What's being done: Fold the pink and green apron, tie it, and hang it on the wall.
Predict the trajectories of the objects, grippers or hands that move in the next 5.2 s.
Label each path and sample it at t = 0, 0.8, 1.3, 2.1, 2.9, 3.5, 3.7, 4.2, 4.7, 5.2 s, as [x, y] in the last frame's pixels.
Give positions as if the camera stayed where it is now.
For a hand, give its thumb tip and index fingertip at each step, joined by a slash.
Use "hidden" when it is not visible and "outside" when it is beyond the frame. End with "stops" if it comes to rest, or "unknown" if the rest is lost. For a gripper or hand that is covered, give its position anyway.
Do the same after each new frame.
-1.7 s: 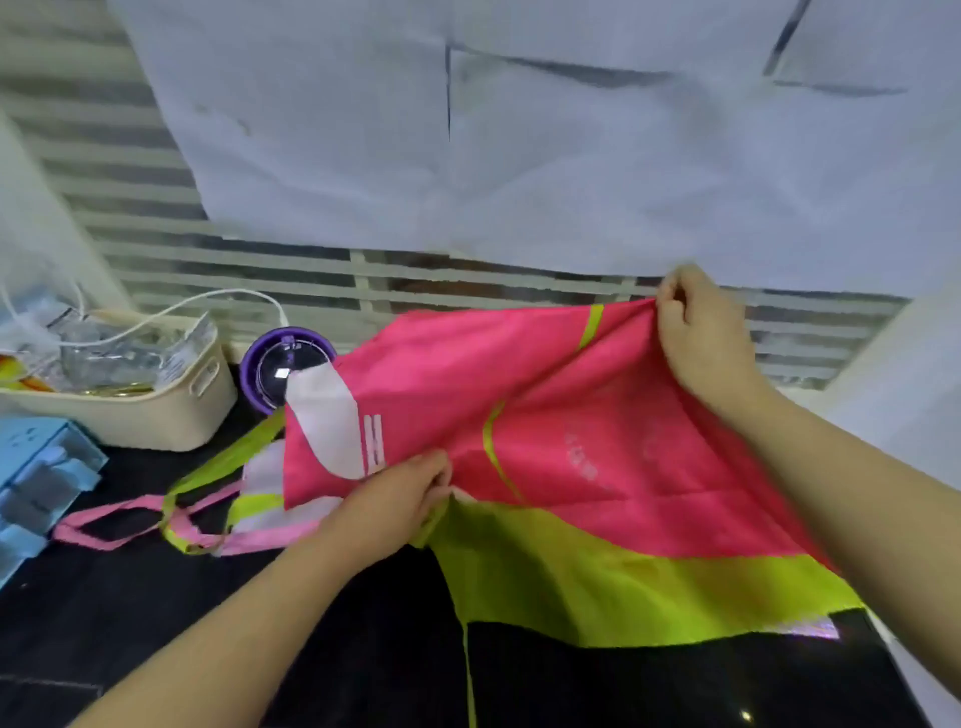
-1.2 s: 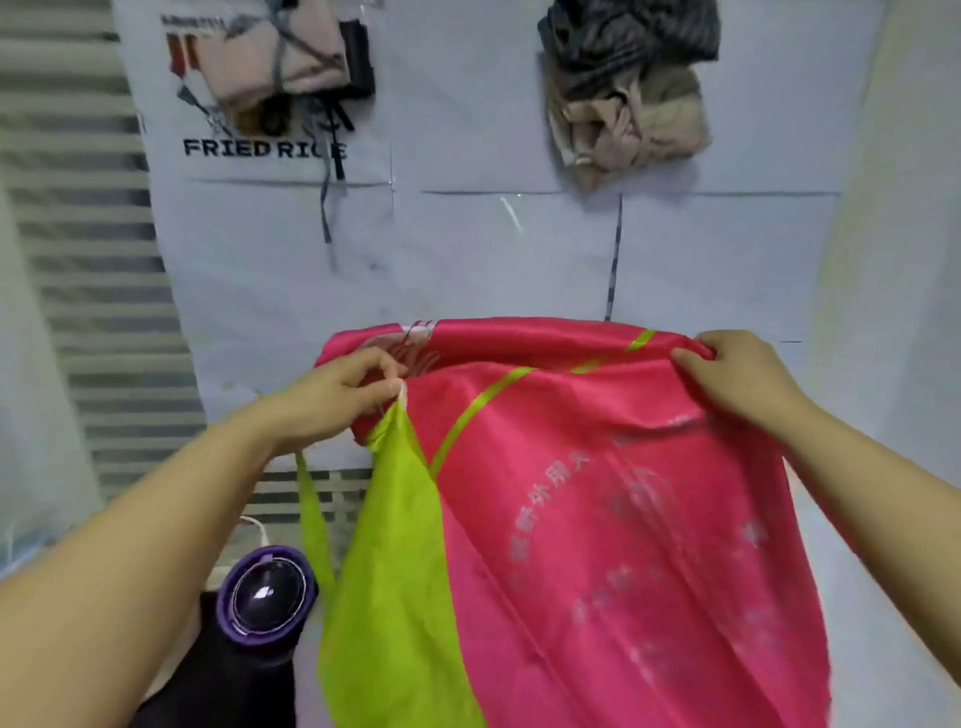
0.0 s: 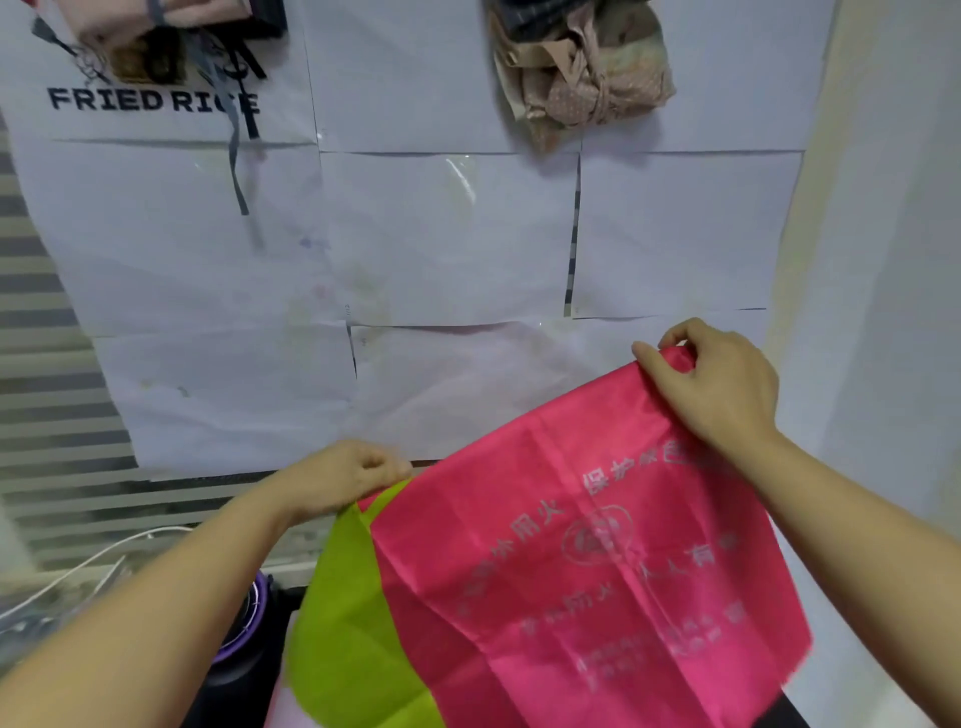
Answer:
pink and green apron: [563, 563] [602, 542] [503, 469] [507, 474] [513, 484] [493, 497] [537, 529] [570, 530] [591, 526] [524, 488]
left hand: [420, 464]/[415, 492] [463, 458]/[463, 448] [373, 291]/[373, 302] [312, 345]/[318, 333] [308, 345]/[341, 343] [320, 329]/[347, 335] [367, 425]/[368, 434] [378, 481]/[393, 471] [416, 432]/[437, 418] [397, 327]/[386, 336]
right hand: [638, 338]/[664, 348] [704, 303]/[729, 325] [689, 324]/[685, 328] [668, 332]/[680, 331] [653, 399]/[668, 394] [650, 457]/[688, 435] [664, 443]/[698, 421] [616, 353]/[610, 360] [659, 375]/[686, 373] [673, 363]/[720, 384]

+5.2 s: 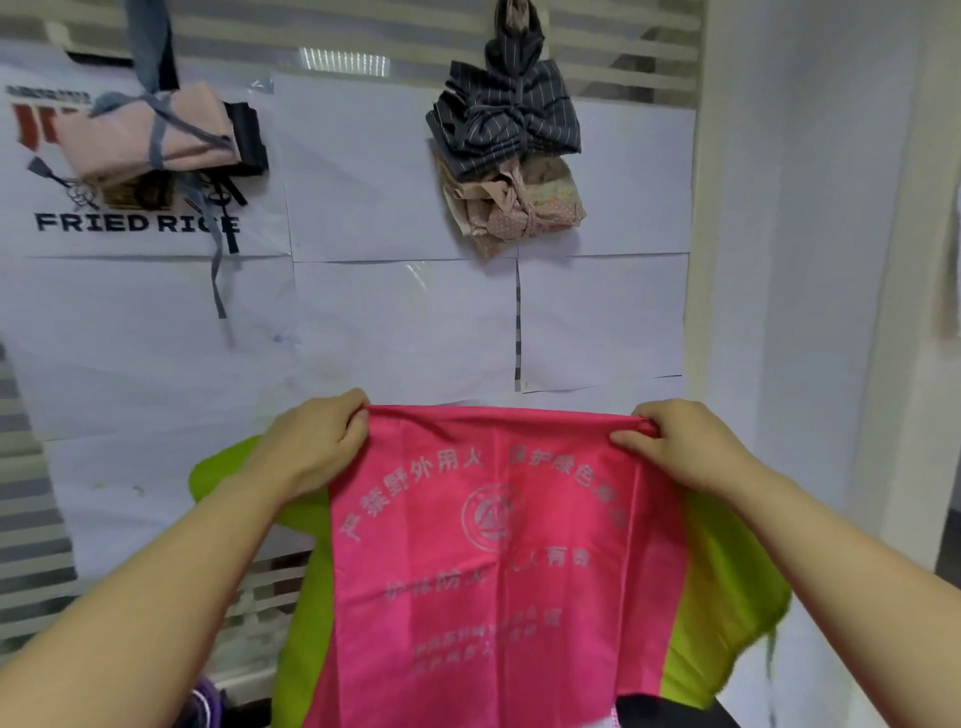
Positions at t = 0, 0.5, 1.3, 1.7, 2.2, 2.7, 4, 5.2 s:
pink and green apron: [493, 555] [533, 576] [502, 567] outside outside outside outside outside
left hand: [371, 415]/[357, 422] [294, 453]/[302, 449] [204, 662]/[235, 580] outside outside outside outside outside
right hand: [608, 431]/[646, 446] [680, 435]/[666, 428] [680, 597]/[653, 565] outside outside [613, 714]/[618, 720] outside/[580, 718] outside

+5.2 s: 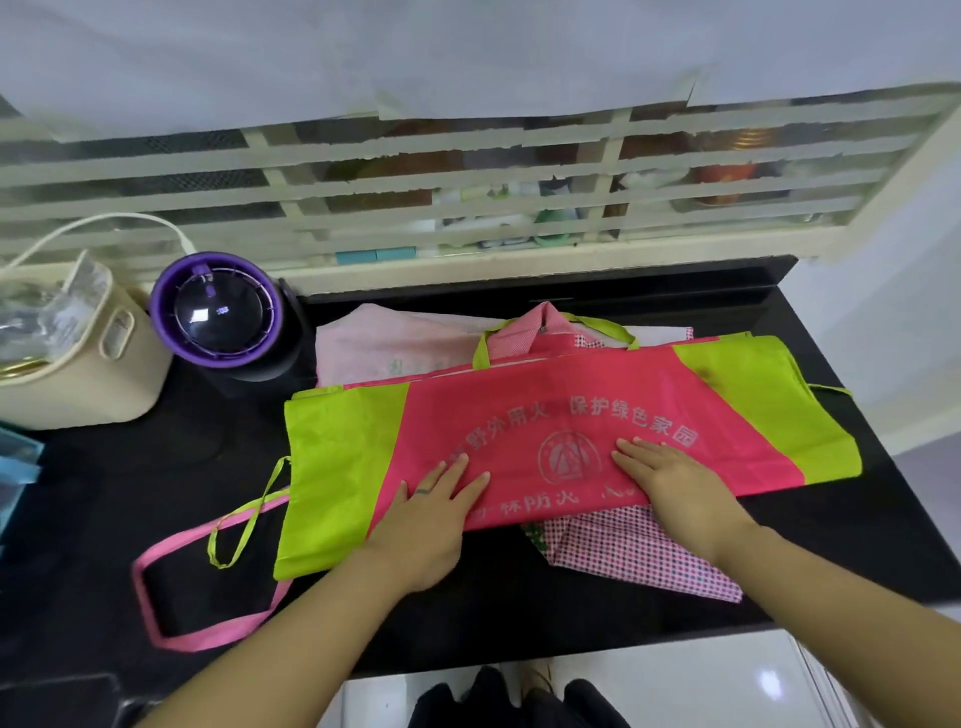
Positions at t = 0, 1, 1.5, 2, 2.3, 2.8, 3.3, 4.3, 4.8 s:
pink and green apron: [559, 438] [541, 490] [549, 496] [541, 492] [528, 493] [533, 495] [539, 494] [537, 491] [547, 487]
left hand: [448, 523]/[486, 463] [339, 483]/[352, 452] [534, 514]/[522, 486] [534, 514]/[522, 478] [533, 512]/[523, 474] [534, 513]/[526, 470] [511, 487]/[497, 457] [491, 489]/[479, 458] [498, 489]/[483, 452]
right hand: [648, 482]/[610, 445] [636, 451]/[643, 467] [630, 477]/[621, 474] [794, 451]/[775, 445] [804, 447]/[846, 435] [832, 469]/[846, 470] [591, 458]/[589, 436] [641, 428]/[650, 422] [560, 549]/[522, 494]

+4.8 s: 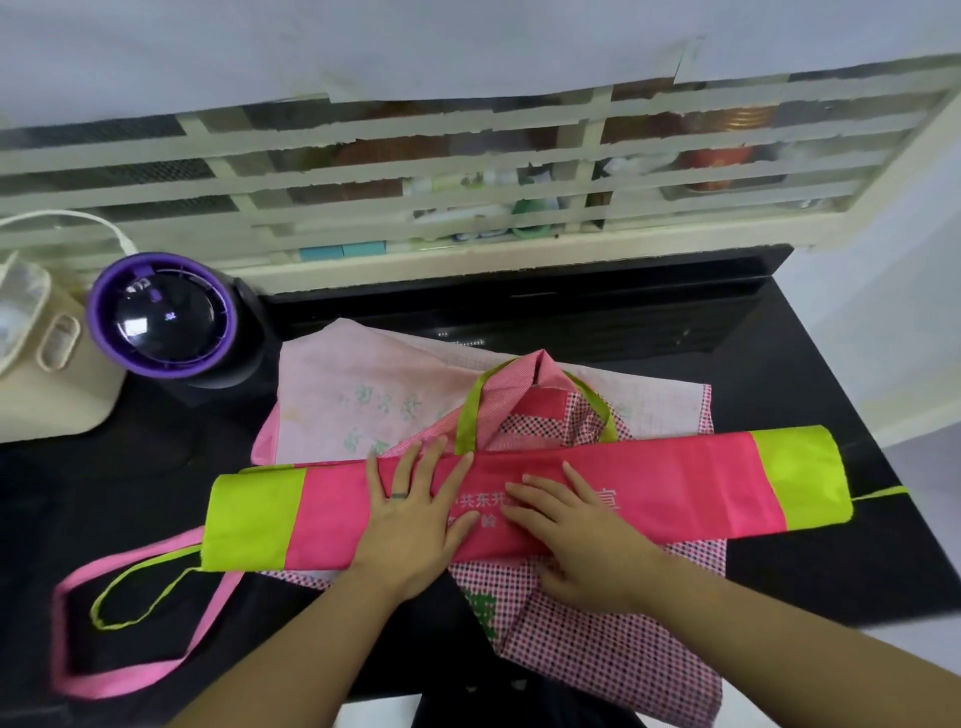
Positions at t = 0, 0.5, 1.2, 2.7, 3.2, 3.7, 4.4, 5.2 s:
pink and green apron: [526, 498] [526, 493] [497, 473] [526, 487] [531, 477] [570, 297] outside outside
left hand: [473, 502]/[460, 460] [389, 568]/[430, 510] [304, 472]/[286, 490] [506, 526]/[514, 491] [509, 471]/[536, 435] [512, 294]/[514, 296] unknown
right hand: [538, 566]/[499, 507] [578, 544]/[544, 501] [569, 451]/[594, 473] [675, 439]/[700, 459] [591, 497]/[563, 479] [663, 259]/[689, 273] unknown

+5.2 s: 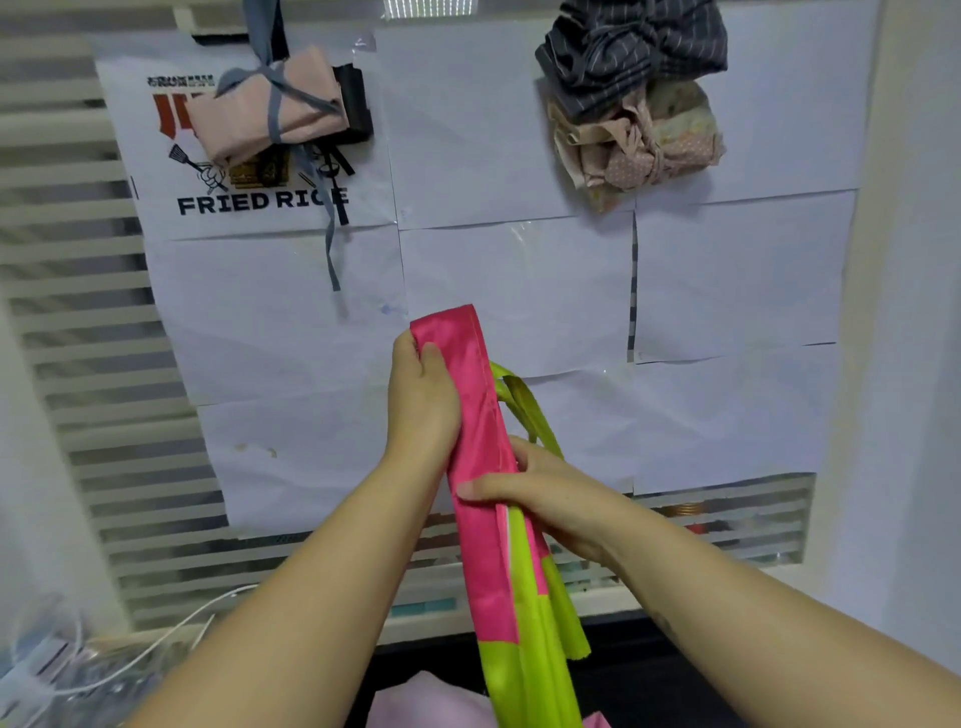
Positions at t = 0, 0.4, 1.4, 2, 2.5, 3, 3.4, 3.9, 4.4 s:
pink and green apron: [495, 518] [510, 513] [505, 536] [513, 537] [499, 555] [524, 583] [534, 598] [555, 576] [537, 555]
left hand: [422, 339]/[435, 330] [437, 378]/[431, 357] [508, 477]/[501, 481] [523, 497]/[500, 507] [507, 526]/[485, 523] [511, 600]/[473, 623] [529, 608]/[524, 634] [521, 630]/[537, 630] [511, 585]/[542, 597]
right hand: [453, 490]/[450, 461] [468, 494]/[460, 478] [529, 380]/[549, 364] [515, 402]/[544, 340] [566, 484]/[582, 473] [598, 465]/[617, 445] [596, 447]/[588, 439] [602, 434]/[606, 444] [527, 511]/[521, 518]

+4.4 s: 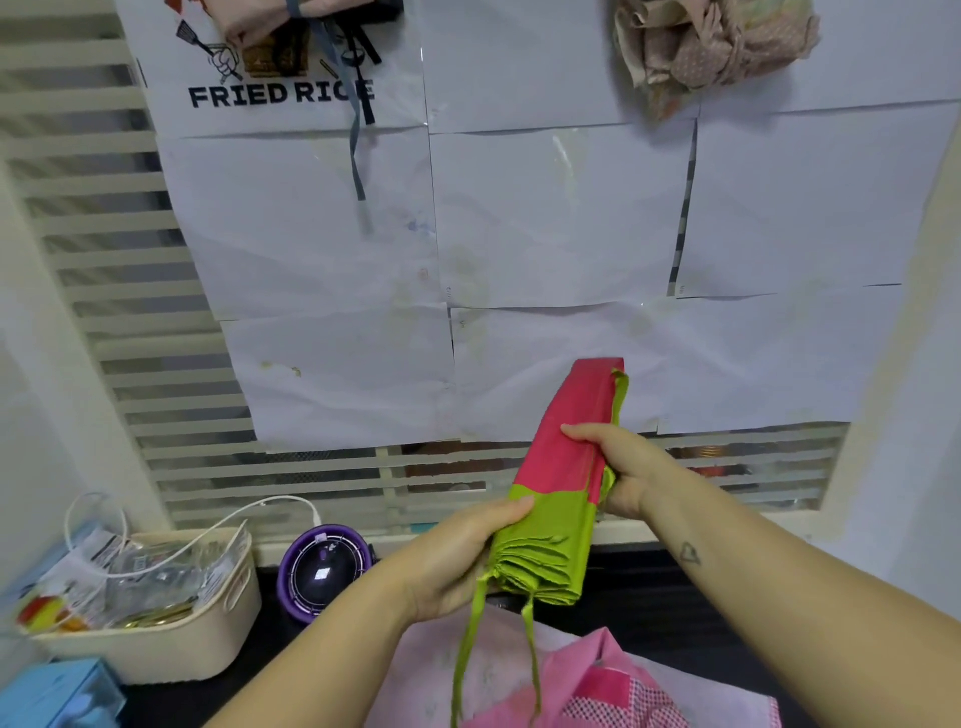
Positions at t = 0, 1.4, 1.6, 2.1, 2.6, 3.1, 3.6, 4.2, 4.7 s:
pink and green apron: [563, 480] [563, 428] [566, 458] [541, 488] [537, 519] [501, 522] [482, 496] [523, 506] [544, 487]
left hand: [539, 506]/[568, 519] [554, 478]/[579, 486] [566, 495]/[589, 503] [557, 516]/[572, 505] [528, 495]/[565, 508] [512, 552]/[516, 546] [492, 512]/[502, 508] [501, 462]/[543, 489] [502, 412]/[495, 376]
right hand: [553, 440]/[547, 446] [549, 430]/[541, 398] [547, 422]/[541, 402] [573, 445]/[533, 416] [573, 454]/[530, 442] [582, 436]/[576, 447] [622, 435]/[619, 405] [528, 493]/[503, 479] [525, 500]/[508, 456]

